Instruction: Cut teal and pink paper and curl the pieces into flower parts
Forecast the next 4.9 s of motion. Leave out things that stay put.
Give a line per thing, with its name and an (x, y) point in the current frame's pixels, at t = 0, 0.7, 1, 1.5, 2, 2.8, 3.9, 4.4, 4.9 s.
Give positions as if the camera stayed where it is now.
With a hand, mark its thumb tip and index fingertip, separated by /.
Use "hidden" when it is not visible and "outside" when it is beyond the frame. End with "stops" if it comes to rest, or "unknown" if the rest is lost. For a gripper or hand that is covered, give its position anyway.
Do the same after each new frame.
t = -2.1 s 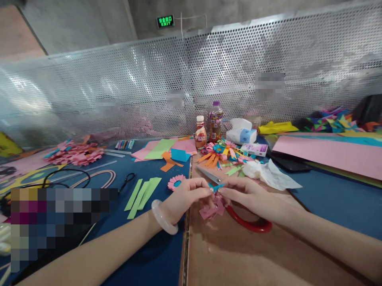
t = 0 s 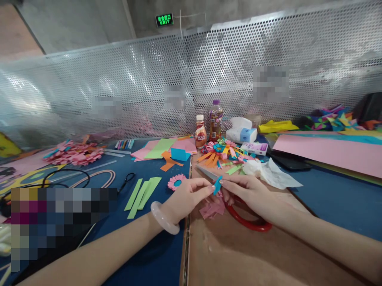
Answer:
small teal paper strip: (217, 186) (219, 189) (220, 199) (223, 199) (213, 180) (213, 179) (213, 181) stops
left hand: (216, 187)/(219, 197) (218, 196)/(217, 187) (218, 199)/(220, 189) (219, 199)/(215, 191) (209, 181)/(206, 180) (208, 180)/(206, 179) (209, 181)/(206, 180) (210, 182)/(206, 179) (213, 182)/(211, 180)
right hand: (223, 181)/(228, 200) (222, 187)/(223, 198) (220, 191)/(224, 204) (217, 190)/(227, 203) (220, 189)/(219, 182) (225, 183)/(222, 184) stops

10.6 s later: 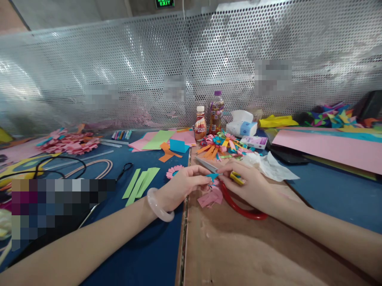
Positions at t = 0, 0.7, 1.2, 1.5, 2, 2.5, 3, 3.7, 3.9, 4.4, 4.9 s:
right hand: (223, 178)/(219, 176) (223, 177)/(218, 175) (222, 179)/(216, 177) (222, 178)/(217, 178) (224, 177)/(217, 178) (226, 182)/(223, 184) (224, 177)/(219, 181) stops

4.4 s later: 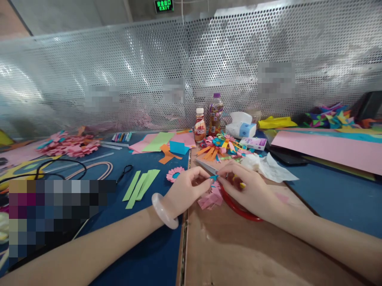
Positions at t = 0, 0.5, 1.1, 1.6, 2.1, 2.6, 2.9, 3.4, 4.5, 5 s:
left hand: (214, 181)/(213, 184) (213, 181)/(214, 184) (211, 181)/(214, 183) (211, 180)/(213, 183) (212, 177)/(212, 182) (212, 181)/(212, 176) (210, 182)/(212, 178) (208, 173)/(207, 180) (207, 181)/(212, 187) (205, 179)/(209, 183)
right hand: (223, 180)/(219, 178) (223, 179)/(219, 180) (222, 179)/(219, 181) (222, 177)/(218, 181) (222, 177)/(218, 179) (222, 176)/(222, 184) (221, 173)/(225, 183) (219, 171)/(220, 178) (215, 181)/(211, 183) (214, 179)/(210, 181)

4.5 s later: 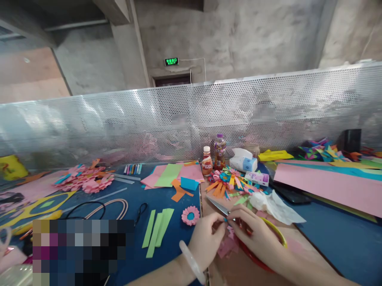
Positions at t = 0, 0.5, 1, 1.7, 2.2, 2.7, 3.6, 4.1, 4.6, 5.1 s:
small teal paper strip: (226, 220) (224, 220) (226, 218) (225, 219) (216, 208) (216, 209) (219, 215) (225, 208) (196, 199) (195, 201)
left hand: (225, 223)/(231, 230) (223, 221)/(226, 225) (225, 220)/(228, 222) (225, 219)/(228, 221) (218, 210)/(222, 215) (220, 212)/(221, 217) (219, 208)/(226, 218) (243, 249)/(241, 243) outside outside
right hand: (232, 223)/(228, 224) (231, 221)/(227, 223) (231, 218)/(228, 219) (229, 215)/(229, 220) (219, 207)/(219, 210) (220, 208)/(220, 211) (222, 208)/(225, 215) (228, 202)/(228, 205) (200, 193)/(200, 197) (199, 195)/(203, 200)

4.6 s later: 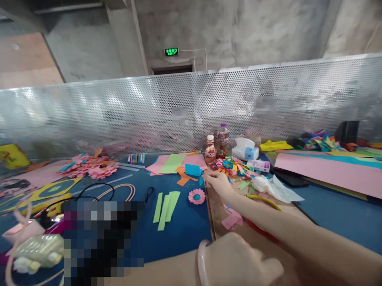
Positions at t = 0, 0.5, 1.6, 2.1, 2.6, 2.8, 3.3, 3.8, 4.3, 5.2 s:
small teal paper strip: (202, 181) (201, 184) (196, 186) stops
folded teal paper sheet: (193, 170) (193, 170) (193, 170) (194, 171) (197, 165) (210, 168) (235, 200) (236, 202) (235, 195) (219, 183)
scissors with red and yellow handles: (247, 207) (247, 207) (247, 207) (247, 207) (247, 207) (247, 207) (247, 207) (247, 207) (247, 207) (253, 201)
left hand: (270, 275)/(270, 282) (271, 273)/(267, 273) (270, 274)/(268, 271) (269, 273)/(270, 274) (257, 227)/(266, 235) (235, 196)/(243, 201) unknown
right hand: (204, 177)/(205, 180) (203, 179)/(207, 184) (204, 181)/(202, 183) (204, 180)/(199, 180) (204, 170)/(200, 167) (223, 172)/(218, 170) (243, 186)/(242, 190) (243, 195)/(231, 189) (242, 186)/(238, 168) (252, 198)/(264, 206)

